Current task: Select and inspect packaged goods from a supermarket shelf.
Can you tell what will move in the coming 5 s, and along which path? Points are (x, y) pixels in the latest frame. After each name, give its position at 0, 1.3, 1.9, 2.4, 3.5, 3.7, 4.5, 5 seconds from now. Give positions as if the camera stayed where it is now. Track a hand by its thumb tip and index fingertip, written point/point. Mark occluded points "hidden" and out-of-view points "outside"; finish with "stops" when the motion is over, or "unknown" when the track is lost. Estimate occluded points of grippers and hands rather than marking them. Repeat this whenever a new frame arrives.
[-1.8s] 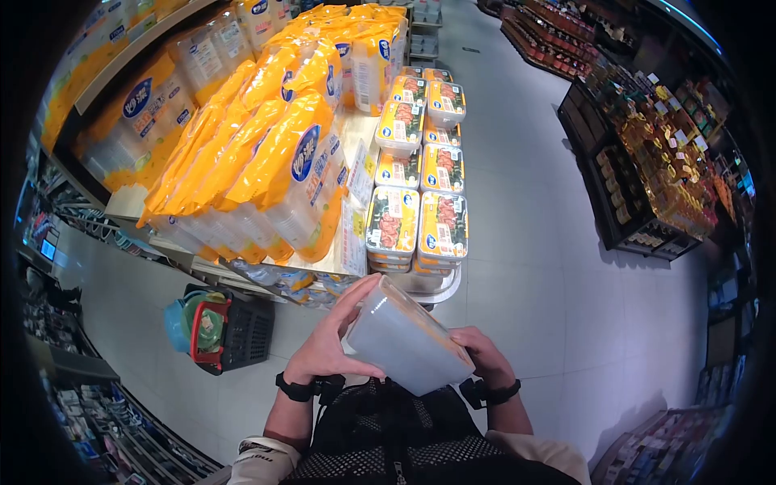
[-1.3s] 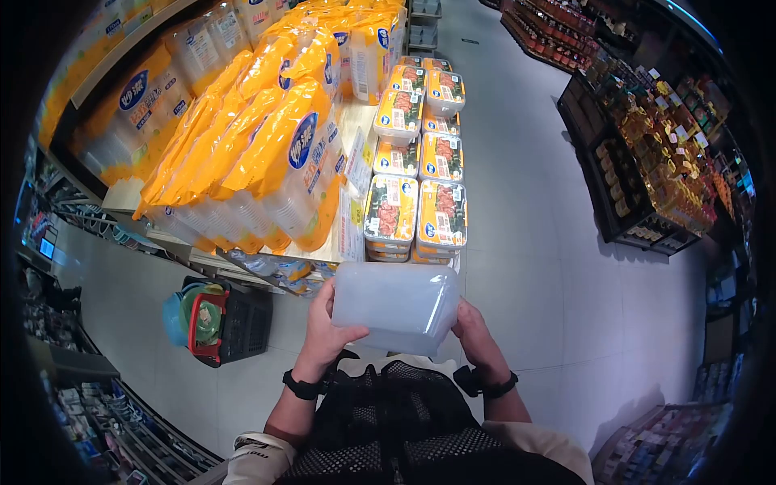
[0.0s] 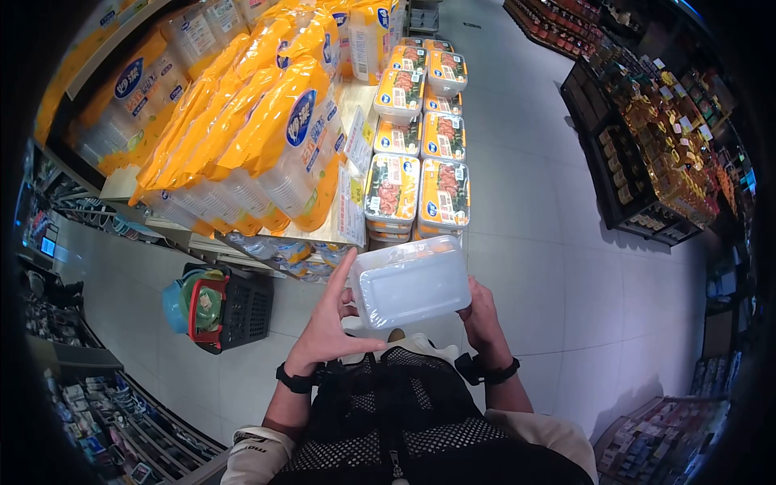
pack of clear food containers with orange label: (410, 283) (406, 285) (410, 287) (391, 281) (398, 297) (393, 293) (390, 294) (386, 281)
left hand: (386, 339)/(353, 249) (349, 287)/(356, 256) (374, 315)/(353, 250) (335, 284)/(346, 261) (325, 285)/(352, 280) (323, 284)/(351, 275) (320, 272)/(350, 262) (352, 308)/(346, 257)
right hand: (470, 273)/(444, 273) (444, 293)/(454, 264) (446, 291)/(453, 276) (427, 317)/(447, 254) (429, 349)/(459, 247) (420, 345)/(457, 247) (413, 343)/(446, 261) (430, 308)/(427, 273)

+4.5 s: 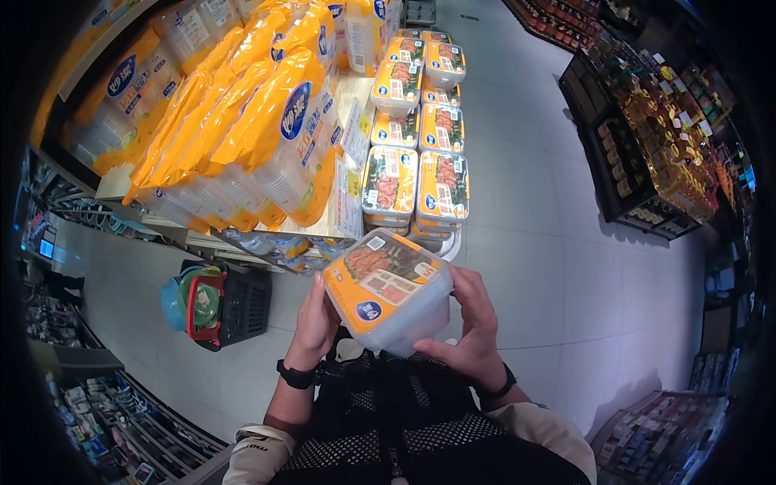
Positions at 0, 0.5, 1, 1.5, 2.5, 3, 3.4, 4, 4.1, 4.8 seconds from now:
pack of clear food containers with orange label: (388, 291) (384, 278) (406, 295) (389, 281) (446, 116) stops
left hand: (316, 268)/(347, 257) (349, 306)/(343, 254) (378, 342)/(375, 279) (352, 297)/(334, 231) (340, 325)/(328, 277) (345, 327)/(333, 281) (362, 320)/(360, 283) stops
right hand: (413, 342)/(445, 257) (429, 304)/(426, 268) (420, 311)/(416, 292) (432, 305)/(431, 283) (464, 120)/(467, 129) (471, 126)/(476, 135) (410, 228)/(401, 243) (379, 212)/(373, 225) (370, 220)/(367, 228) (357, 221)/(355, 226)

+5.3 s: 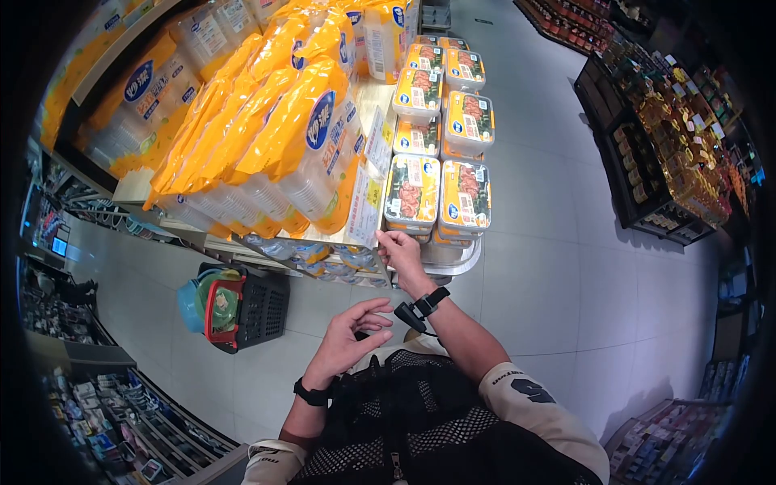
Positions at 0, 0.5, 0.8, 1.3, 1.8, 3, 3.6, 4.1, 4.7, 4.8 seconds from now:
pack of clear food containers with orange label: (412, 189) (412, 190) (413, 191) (412, 197) (423, 204) (422, 313) (425, 292) (411, 293) (374, 303) (370, 304)
right hand: (379, 229)/(379, 236) (409, 211)/(400, 228) (410, 211)/(402, 224) (409, 223)/(402, 234) (422, 248)/(413, 255) (484, 291)/(463, 280) (488, 287)/(473, 258) (473, 294)/(457, 259) (434, 317)/(432, 269) (429, 320)/(428, 271)

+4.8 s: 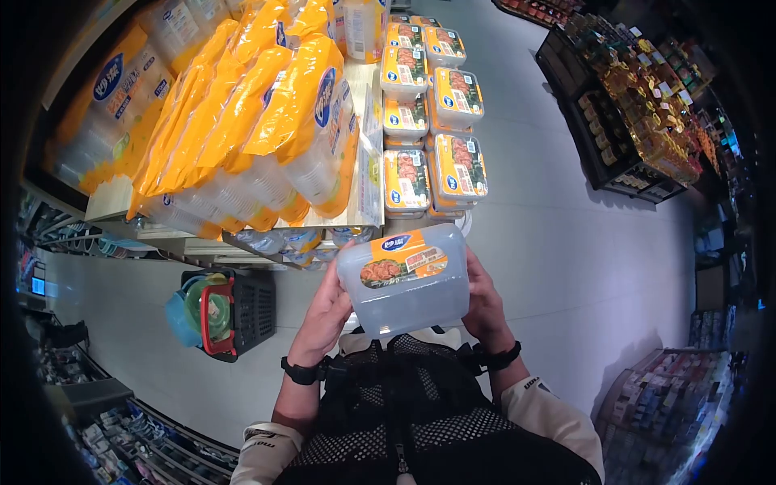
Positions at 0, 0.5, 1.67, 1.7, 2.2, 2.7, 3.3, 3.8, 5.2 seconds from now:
pack of clear food containers with orange label: (404, 280) (376, 289) (392, 295) (388, 294) (382, 287) (389, 287) (394, 293) (372, 275) (379, 270)
left hand: (352, 287)/(349, 244) (322, 293)/(330, 257) (333, 293)/(341, 246) (330, 295)/(340, 247) (356, 331)/(326, 241) (370, 330)/(331, 240) (350, 289)/(345, 250) (329, 272)/(334, 243) (335, 284)/(332, 243)
right hand: (465, 286)/(450, 240) (437, 296)/(424, 248) (453, 288)/(448, 233) (451, 287)/(450, 228) (460, 314)/(438, 238) (453, 324)/(443, 233) (441, 346)/(440, 235) (429, 307)/(437, 228) (418, 318)/(441, 229)

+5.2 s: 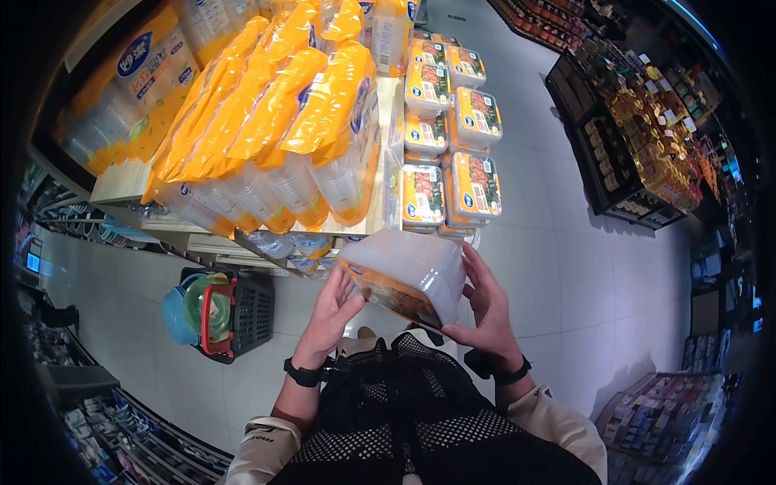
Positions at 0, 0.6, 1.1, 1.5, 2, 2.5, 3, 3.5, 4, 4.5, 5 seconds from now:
pack of clear food containers with orange label: (403, 279) (389, 295) (375, 300) (367, 299) (369, 284) (394, 301) (398, 309) (409, 299) (465, 233) (437, 196) (429, 191)
left hand: (359, 290)/(354, 250) (328, 275)/(357, 264) (313, 284)/(348, 275) (314, 283)/(348, 268) (349, 316)/(354, 284) (393, 344)/(421, 311) (391, 348)/(428, 325) (396, 345)/(410, 322) (393, 331)/(389, 311) (383, 335)/(379, 312) (382, 336)/(381, 313)
right hand: (439, 327)/(465, 243) (420, 357)/(446, 291) (406, 360)/(417, 279) (407, 341)/(405, 285) (416, 333)/(412, 285) (433, 314)/(434, 263) (435, 344)/(433, 288) (447, 341)/(454, 300) (469, 275)/(492, 248) (434, 231)/(454, 216) (426, 222)/(445, 208)

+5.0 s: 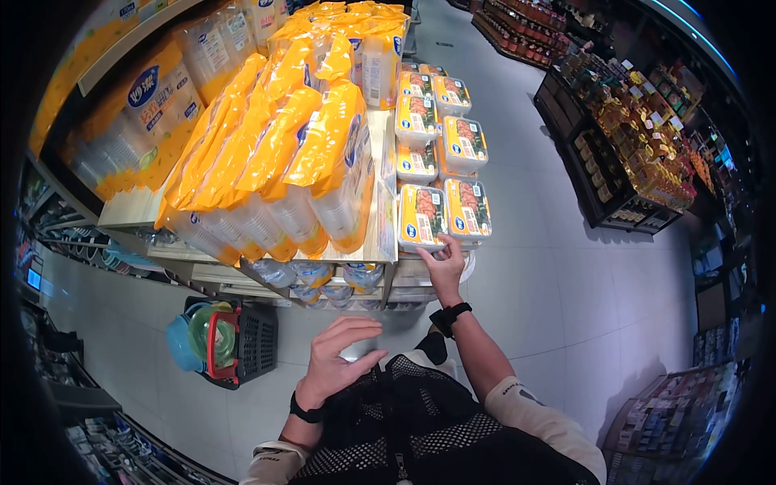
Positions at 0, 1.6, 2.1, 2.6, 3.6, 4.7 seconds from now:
pack of clear food containers with orange label: (422, 217) (359, 256) (359, 256) (359, 256) hidden hidden
black shopping basket with red handle holding plastic basins: (229, 341) (229, 341) (229, 341) (229, 341) (222, 338) (207, 337)
left hand: (381, 349)/(379, 327) (180, 468)/(199, 458) (267, 396)/(288, 367) (314, 425)/(312, 423) (215, 340)/(218, 347) (192, 333)/(195, 340)
right hand: (420, 246)/(437, 233) (463, 312)/(468, 290) unknown

